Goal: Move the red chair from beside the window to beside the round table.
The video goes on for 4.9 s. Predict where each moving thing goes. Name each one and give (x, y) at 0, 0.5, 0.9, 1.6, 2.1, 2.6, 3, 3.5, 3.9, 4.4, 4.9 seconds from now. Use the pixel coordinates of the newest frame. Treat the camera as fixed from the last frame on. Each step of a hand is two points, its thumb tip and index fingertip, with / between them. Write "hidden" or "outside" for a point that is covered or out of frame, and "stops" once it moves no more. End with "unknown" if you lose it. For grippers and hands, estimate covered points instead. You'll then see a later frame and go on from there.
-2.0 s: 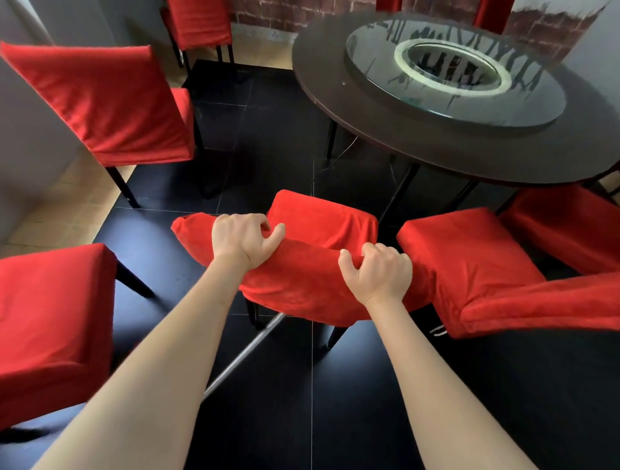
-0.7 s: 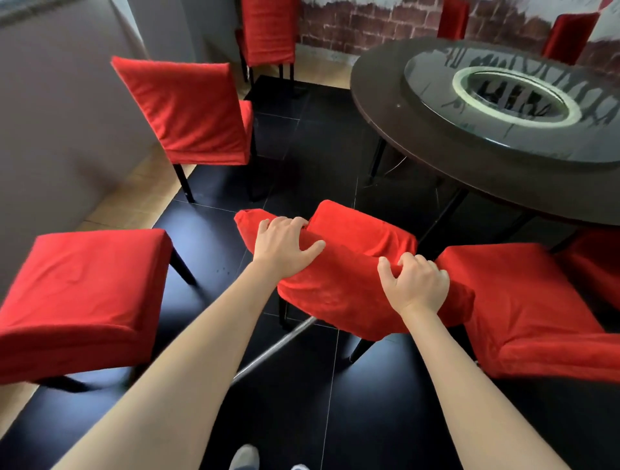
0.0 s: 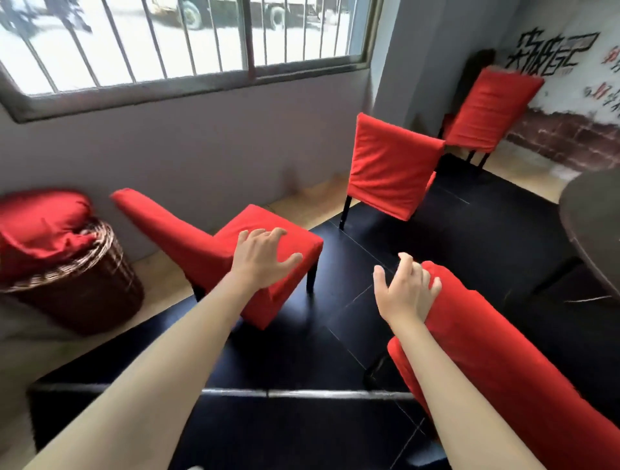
red covered chair: (228, 262) (228, 262) (228, 262) (228, 262) (241, 270) (241, 277) (244, 276) (263, 268) (294, 252) (327, 235) (335, 225)
left hand: (299, 253)/(284, 230) (128, 241)/(115, 223) (115, 245)/(106, 233) (162, 221)/(159, 209) (162, 217)/(168, 220) (149, 221)/(162, 221) (156, 220)/(162, 220) (189, 207)/(196, 210) (239, 189)/(244, 195) (292, 170)/(292, 177) (304, 161)/(301, 166)
right hand: (380, 269)/(402, 260) (212, 252)/(238, 237) (184, 254)/(210, 240) (193, 236)/(228, 223) (199, 239)/(233, 238) (168, 249)/(203, 266) (160, 250)/(202, 266) (199, 236)/(236, 253) (249, 211)/(283, 232) (303, 187)/(329, 212) (315, 181)/(336, 199)

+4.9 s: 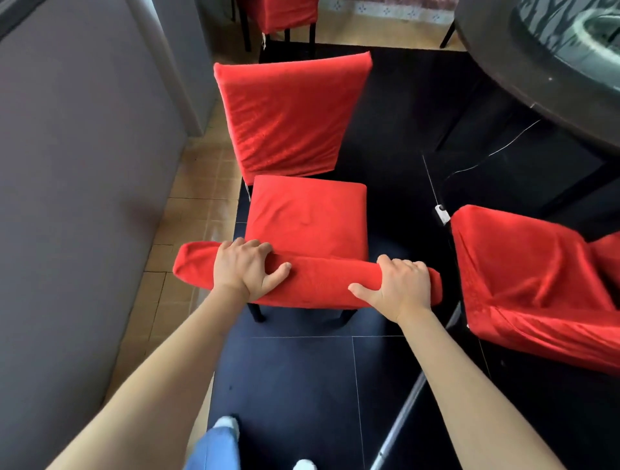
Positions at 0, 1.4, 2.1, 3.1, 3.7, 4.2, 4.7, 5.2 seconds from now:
red covered chair: (308, 252) (326, 279) (331, 265) (359, 222) (369, 200) (368, 202) (370, 208) (362, 206)
left hand: (290, 261)/(264, 258) (262, 282)/(248, 272) (280, 253)/(269, 245) (333, 173)/(318, 176) (352, 141)/(337, 146) (352, 141)/(337, 144) (355, 139)/(344, 147) (318, 78)/(313, 62)
right hand: (350, 284)/(385, 274) (317, 338)/(355, 357) (335, 302)/(367, 324) (380, 211)/(404, 234) (397, 174)/(418, 197) (397, 173)/(419, 193) (400, 169)/(428, 168) (361, 106)/(385, 96)

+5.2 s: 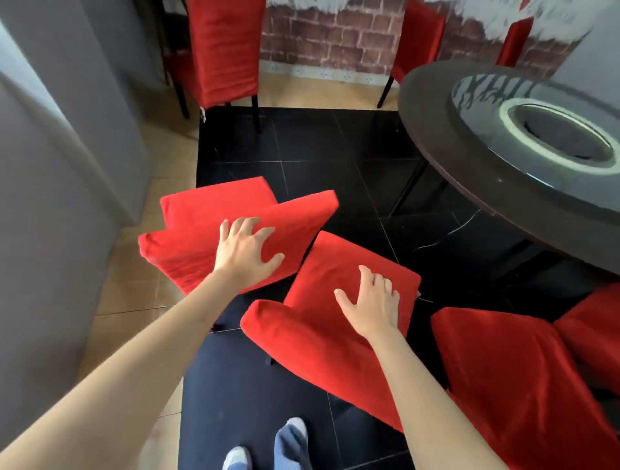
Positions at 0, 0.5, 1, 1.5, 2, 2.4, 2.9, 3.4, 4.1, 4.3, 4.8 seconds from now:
red covered chair: (232, 233) (240, 232) (237, 231) (219, 221) (209, 197) (212, 175) (214, 168) (216, 182) (216, 184) (223, 179) (248, 158)
left hand: (281, 255)/(271, 228) (235, 231)/(210, 216) (235, 230)/(208, 223) (198, 216)/(177, 209) (172, 178)/(161, 175) (175, 145)/(167, 148) (176, 131)/(170, 139) (160, 140)/(162, 147) (153, 138)/(163, 144) (165, 131)/(173, 138) (203, 108)/(208, 117)
right hand: (339, 285)/(363, 264) (285, 219)/(297, 192) (272, 220)/(282, 203) (236, 211)/(260, 201) (214, 177)/(244, 178) (215, 150)/(244, 154) (219, 137)/(246, 147) (207, 161)/(235, 174) (193, 168)/(221, 184) (202, 159)/(232, 175) (238, 135)/(261, 151)

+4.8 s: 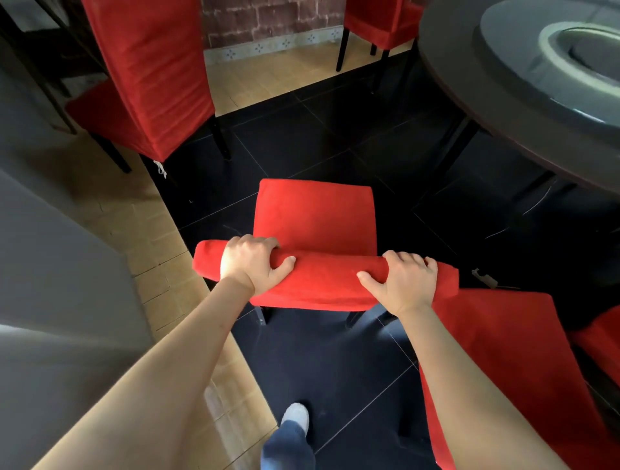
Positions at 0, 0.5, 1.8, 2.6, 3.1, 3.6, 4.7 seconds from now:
red covered chair: (318, 252) (323, 214) (311, 222) (329, 208) (350, 194) (359, 186) (365, 177)
left hand: (293, 256)/(277, 247) (304, 184)/(289, 188) (243, 167)/(245, 167) (272, 149)/(270, 147) (306, 118)/(302, 125) (323, 110)/(317, 115) (312, 74)/(306, 72)
right hand: (360, 271)/(389, 271) (361, 200)/(388, 208) (278, 205)/(303, 236) (308, 181)/(325, 208) (343, 155)/(358, 182) (362, 143)/(374, 166) (337, 105)/(362, 114)

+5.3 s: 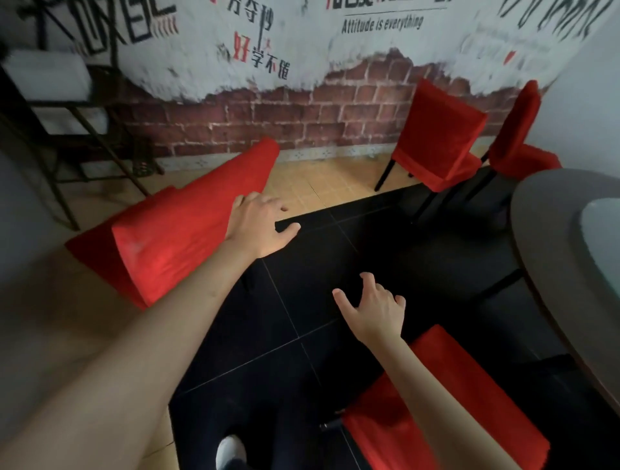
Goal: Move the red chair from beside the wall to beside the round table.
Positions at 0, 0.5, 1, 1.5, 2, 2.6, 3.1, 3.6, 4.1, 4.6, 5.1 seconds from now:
red covered chair: (170, 233) (194, 237) (197, 237) (194, 238) (215, 242) (234, 257) (235, 247) (238, 224) (242, 200) (244, 202) (243, 221)
left hand: (298, 221)/(285, 209) (210, 192)/(187, 174) (195, 189)/(162, 181) (193, 190)/(164, 184) (198, 206)/(174, 198) (185, 227)/(169, 227) (183, 206)/(172, 212) (192, 172)/(181, 179) (208, 138)/(197, 145) (202, 141)/(193, 147) (184, 151)/(178, 155)
right hand: (338, 286)/(364, 273) (256, 190)/(276, 177) (227, 170)/(234, 156) (224, 169)/(237, 169) (237, 190)/(260, 188) (239, 230)/(274, 236) (237, 213)/(268, 226) (239, 178)/(267, 194) (248, 141)/(271, 159) (238, 142)/(265, 166) (206, 170)/(231, 193)

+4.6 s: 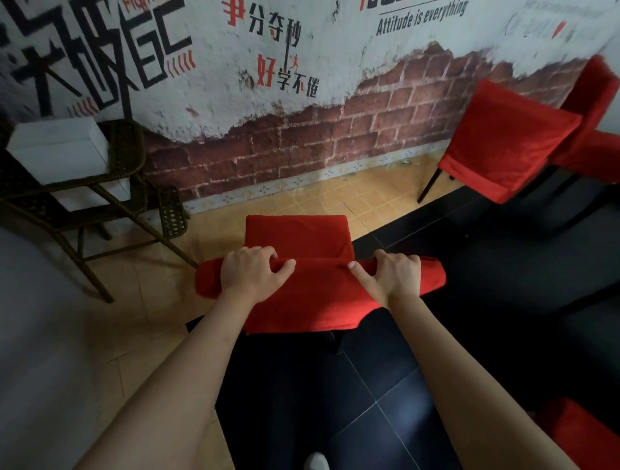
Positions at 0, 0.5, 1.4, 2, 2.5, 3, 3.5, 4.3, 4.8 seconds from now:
red covered chair: (310, 273) (303, 318) (326, 270) (346, 231) (332, 237) (306, 258) (299, 255) (360, 218) (379, 206)
left hand: (293, 257)/(274, 255) (272, 276)/(257, 273) (303, 232)/(292, 233) (330, 201)/(318, 204) (324, 209)/(313, 211) (304, 219)/(300, 218) (304, 219)/(298, 217) (360, 185)/(354, 186) (381, 177)/(374, 178)
right hand: (349, 259)/(379, 275) (325, 325)/(363, 351) (360, 268)/(390, 291) (383, 226)/(408, 247) (372, 236)/(396, 266) (333, 265)/(353, 306) (328, 268)/(346, 308) (388, 222)/(398, 257) (412, 217)/(421, 245)

